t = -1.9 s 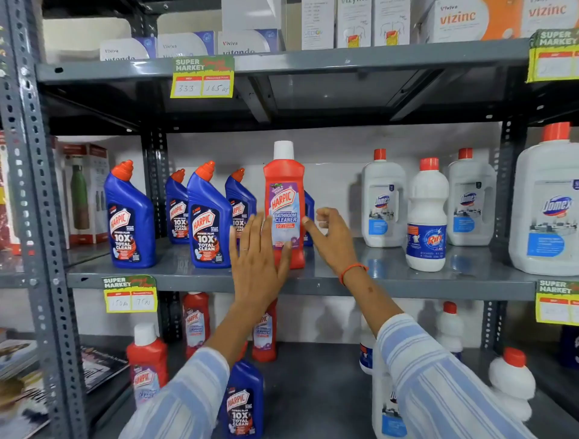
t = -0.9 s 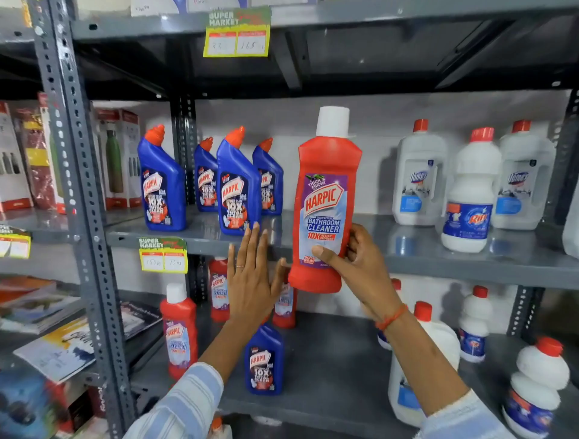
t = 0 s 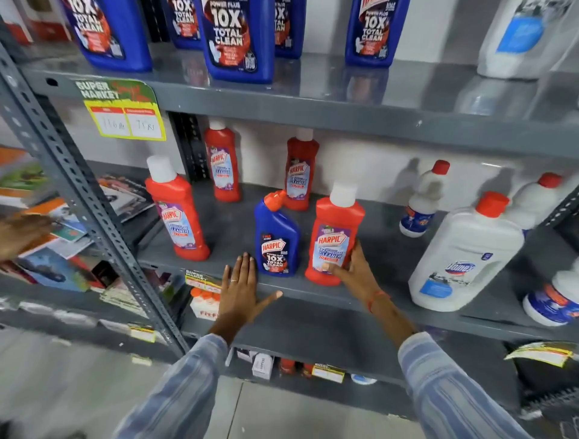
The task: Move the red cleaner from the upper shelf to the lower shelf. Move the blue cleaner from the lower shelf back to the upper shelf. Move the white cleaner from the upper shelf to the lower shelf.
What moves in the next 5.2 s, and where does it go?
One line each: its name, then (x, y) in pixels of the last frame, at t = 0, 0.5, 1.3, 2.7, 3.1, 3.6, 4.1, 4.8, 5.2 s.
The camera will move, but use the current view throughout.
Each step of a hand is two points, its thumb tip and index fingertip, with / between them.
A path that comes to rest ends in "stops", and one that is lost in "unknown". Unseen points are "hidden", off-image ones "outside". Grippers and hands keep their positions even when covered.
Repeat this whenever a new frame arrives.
blue Harpic toilet cleaner bottle: (276, 235) (276, 235) (288, 228) outside outside stops
white Rin bottle with red cap: outside outside outside outside outside outside outside outside (545, 281)
left hand: (281, 288)/(249, 270) (280, 287)/(251, 270) (248, 251)/(250, 217) (344, 126)/(306, 70) (387, 100)/(343, 35) outside outside/(554, 77) (473, 264)/(439, 225) (434, 315)/(384, 284)
right hand: (325, 270)/(340, 244) (288, 247)/(307, 224) (281, 236)/(300, 200) outside outside outside outside (550, 279)/outside (498, 296)/(541, 279)

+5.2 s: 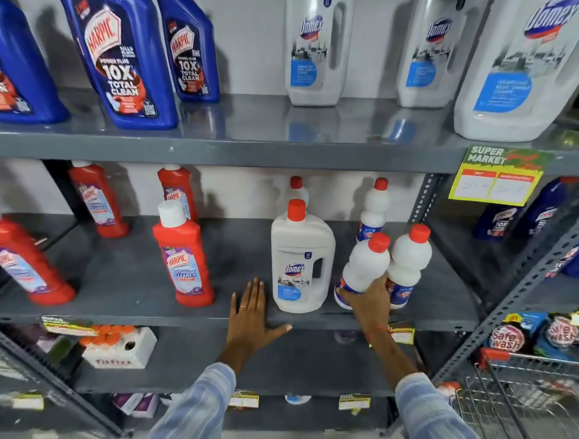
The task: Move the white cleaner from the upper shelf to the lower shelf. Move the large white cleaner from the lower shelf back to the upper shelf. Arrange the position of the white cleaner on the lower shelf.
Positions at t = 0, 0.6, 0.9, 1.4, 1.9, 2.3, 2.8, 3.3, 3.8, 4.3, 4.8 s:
white Rin bottle with red cap: (364, 270) (350, 272) (350, 272) (350, 272) (350, 272) (350, 272) (350, 272) (350, 272) (350, 272) (351, 264) (310, 267)
large white Domex cleaner bottle: (301, 259) (301, 259) (302, 257) (306, 260) (339, 153) outside (338, 32) (337, 30) (334, 79) stops
left hand: (292, 318)/(260, 296) (291, 320)/(262, 296) (292, 323)/(264, 289) (259, 301)/(257, 264) (255, 163)/(239, 117) (271, 131)/(259, 104) (271, 122)/(257, 104) (275, 124)/(257, 102) (294, 206)/(279, 167) (288, 320)/(259, 287) (285, 323)/(258, 282)
right hand: (337, 290)/(371, 268) (333, 292)/(361, 273) (276, 284)/(308, 261) (269, 275)/(305, 259) (282, 190)/(346, 153) outside outside (281, 18)/(343, 5) (351, 165)/(369, 151) (334, 289)/(359, 267) (295, 306)/(315, 277)

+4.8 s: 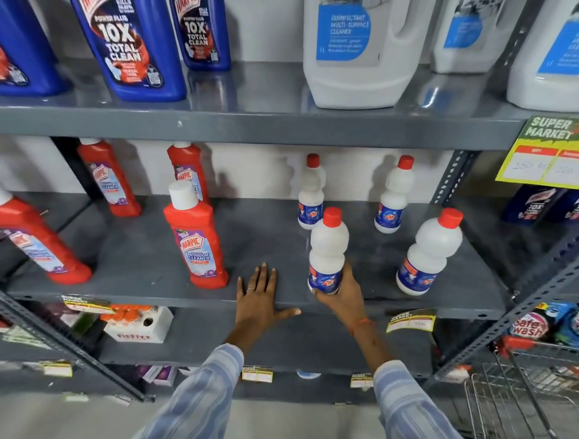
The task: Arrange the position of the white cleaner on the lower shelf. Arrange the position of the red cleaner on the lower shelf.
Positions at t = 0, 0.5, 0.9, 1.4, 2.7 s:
red Harpic bathroom cleaner bottle: (196, 239) (196, 239) (196, 239) (196, 239) (149, 238)
white Rin bottle with red cap: (327, 252) (320, 251) (313, 249) (313, 249) (300, 251)
left hand: (301, 308)/(272, 265) (301, 306)/(273, 265) (302, 308)/(273, 266) (269, 262)/(260, 239) (154, 294)/(138, 265)
right hand: (311, 291)/(332, 261) (306, 291)/(326, 261) (302, 289)/(322, 258) (293, 261)/(322, 244) (148, 283)/(169, 257)

